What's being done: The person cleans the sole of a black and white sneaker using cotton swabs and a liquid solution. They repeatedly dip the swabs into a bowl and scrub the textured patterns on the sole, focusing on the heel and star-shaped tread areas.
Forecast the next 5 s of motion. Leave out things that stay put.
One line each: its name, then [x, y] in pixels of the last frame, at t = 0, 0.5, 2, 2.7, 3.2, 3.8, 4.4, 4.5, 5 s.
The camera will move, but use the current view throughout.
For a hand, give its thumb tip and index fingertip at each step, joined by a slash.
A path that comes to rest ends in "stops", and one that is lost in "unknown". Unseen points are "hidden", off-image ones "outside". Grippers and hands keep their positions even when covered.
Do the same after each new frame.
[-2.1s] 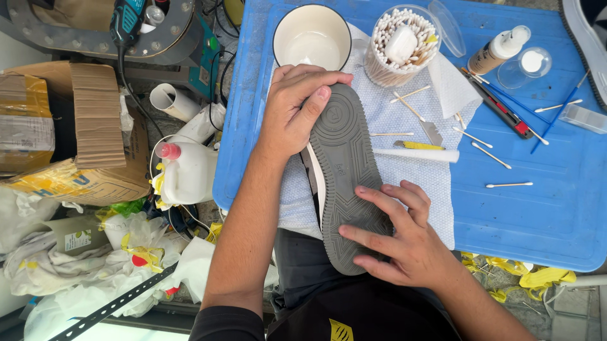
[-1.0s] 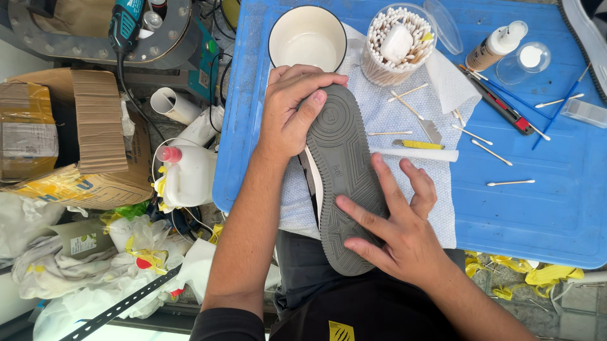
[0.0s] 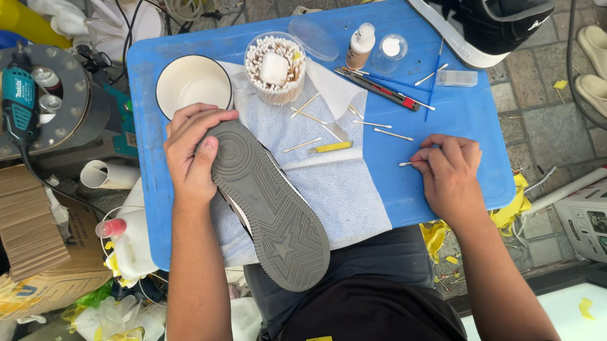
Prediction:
black and white sneaker with gray sole: [265, 203] [279, 202] [267, 202] stops
wooden cotton swab: [415, 163] [355, 183] [284, 223] [284, 223] [302, 202] [290, 190] [310, 185] [309, 182] [294, 175]
left hand: [219, 139]/[232, 115] [232, 132]/[246, 111] [221, 131]/[244, 113] [220, 131]/[243, 112] [226, 132]/[238, 117] [288, 201]/[274, 190] [231, 195]/[239, 193] [224, 184]/[227, 189] [232, 158]/[226, 128]
right hand: [417, 163]/[419, 159] [365, 184]/[362, 180] [302, 218]/[305, 221] [302, 219]/[303, 221] [317, 199]/[323, 191] [313, 189]/[324, 181] [323, 188]/[322, 168] [323, 184]/[319, 172] [295, 177]/[303, 171]

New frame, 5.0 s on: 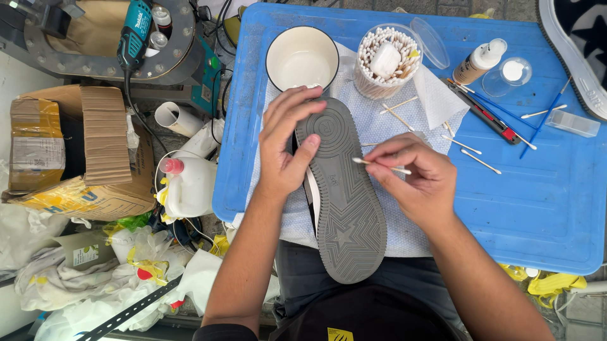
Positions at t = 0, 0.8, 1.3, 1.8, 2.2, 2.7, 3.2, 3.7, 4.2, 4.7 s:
wooden cotton swab: [381, 166] [359, 147] [354, 160] [358, 174] [352, 172] [351, 159] [363, 157] [402, 175] [488, 178] [480, 192]
left hand: [322, 135]/[322, 104] [320, 132]/[322, 103] [318, 133]/[320, 103] [318, 132]/[320, 104] [318, 133]/[320, 102] [321, 131]/[323, 101] [320, 135]/[322, 105] [332, 163]/[338, 139] [348, 192]/[345, 180] [331, 192]/[319, 178]
right hand: [372, 168]/[383, 165] [365, 153]/[362, 147] [361, 163]/[358, 157] [365, 173]/[361, 170] [357, 174]/[355, 164] [364, 165]/[346, 159] [368, 164]/[359, 160] [408, 178]/[402, 173] [488, 188]/[489, 176] [509, 141]/[514, 135]

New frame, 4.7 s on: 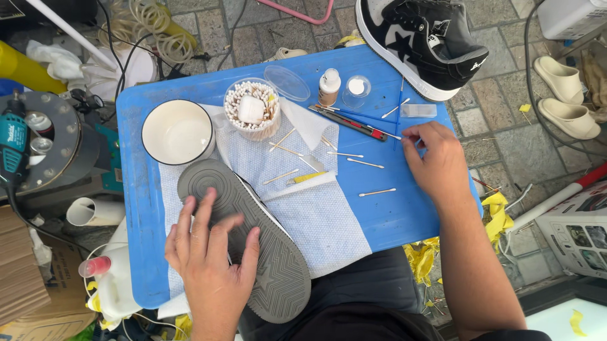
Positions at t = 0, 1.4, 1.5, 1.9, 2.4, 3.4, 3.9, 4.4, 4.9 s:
small gray metal blade: [314, 163] [305, 174] [280, 195] hidden hidden hidden hidden hidden hidden
left hand: [255, 235]/[239, 224] [225, 191]/[219, 156] [225, 189]/[219, 155] [227, 191]/[219, 156] [228, 189]/[221, 155] [242, 202]/[240, 185] [246, 203]/[244, 186] stops
right hand: [405, 141]/[407, 135] [314, 178]/[310, 163] [294, 198]/[284, 185] [272, 202]/[262, 195] [271, 218]/[257, 208] [272, 204]/[266, 197] [275, 216]/[269, 210] stops

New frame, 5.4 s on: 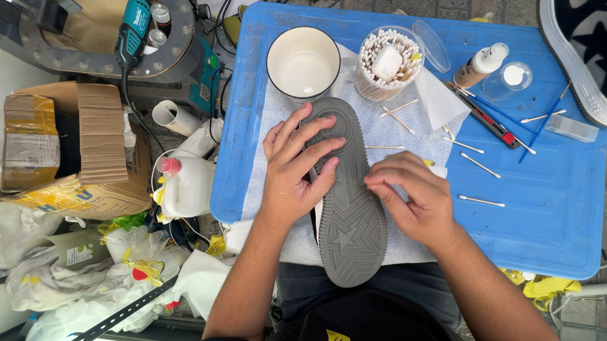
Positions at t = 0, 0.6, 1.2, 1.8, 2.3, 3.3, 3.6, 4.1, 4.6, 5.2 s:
left hand: [335, 162]/[341, 144] [336, 162]/[341, 145] [335, 162]/[340, 145] [336, 162]/[340, 144] [337, 161]/[341, 144] [337, 163]/[341, 145] [338, 163]/[342, 146] [344, 186]/[347, 173] [351, 219]/[354, 209] [337, 201]/[336, 194]
right hand: [369, 188]/[369, 179] [361, 189]/[361, 179] [363, 187]/[364, 179] [364, 188]/[364, 182] [365, 197]/[365, 190] [364, 196]/[366, 189] [370, 202]/[371, 196] [393, 192]/[396, 181] [380, 197]/[387, 188] [371, 204]/[375, 195]

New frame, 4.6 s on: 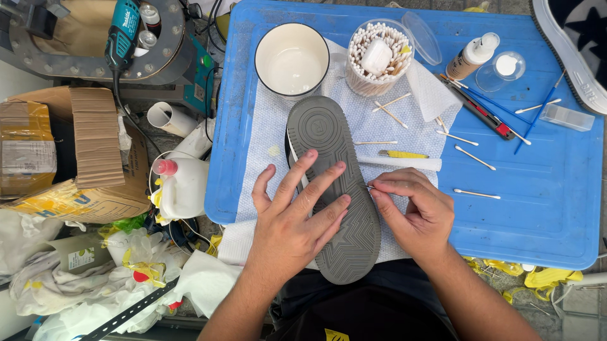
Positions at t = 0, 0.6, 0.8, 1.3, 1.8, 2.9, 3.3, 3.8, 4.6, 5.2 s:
small gray metal blade: [372, 188] hidden hidden hidden hidden hidden hidden hidden [371, 202] [366, 202]
left hand: [344, 217]/[346, 206] [329, 199]/[328, 192] [329, 198]/[332, 190] [330, 200]/[333, 192] [334, 200]/[334, 194] [325, 211]/[330, 201] [331, 214]/[337, 199] [332, 217]/[337, 199] [321, 205]/[311, 202] [322, 198]/[335, 181]
right hand: [373, 193]/[380, 184] [364, 201]/[367, 191] [363, 197]/[361, 186] [359, 194]/[358, 187] [365, 193]/[366, 184] [361, 198]/[359, 195] [359, 196]/[358, 196] [357, 196]/[358, 194] [374, 212]/[380, 201] [368, 205]/[371, 199]

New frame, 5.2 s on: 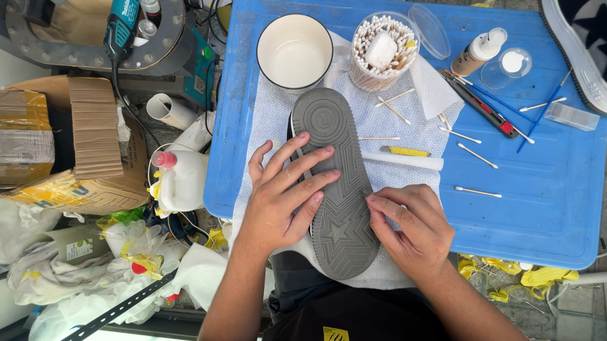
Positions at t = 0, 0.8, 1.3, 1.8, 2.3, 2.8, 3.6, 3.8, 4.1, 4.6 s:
small gray metal blade: [368, 199] [373, 193] [369, 196] [366, 199] [355, 211] hidden hidden hidden hidden [360, 208]
left hand: [324, 194]/[337, 177] [333, 194]/[345, 179] [333, 192]/[347, 178] [333, 194]/[348, 178] [332, 195]/[347, 179] [325, 193]/[345, 177] [323, 194]/[346, 178] [323, 195]/[347, 179] [324, 196]/[348, 178] [323, 209]/[335, 192]
right hand: [370, 202]/[373, 196] [374, 199]/[380, 192] [362, 207]/[366, 199] [366, 204]/[370, 197] [356, 217]/[360, 209] [358, 206]/[354, 202] [349, 210]/[344, 207] [352, 219]/[345, 212] [350, 217]/[344, 210] [363, 211]/[363, 206]

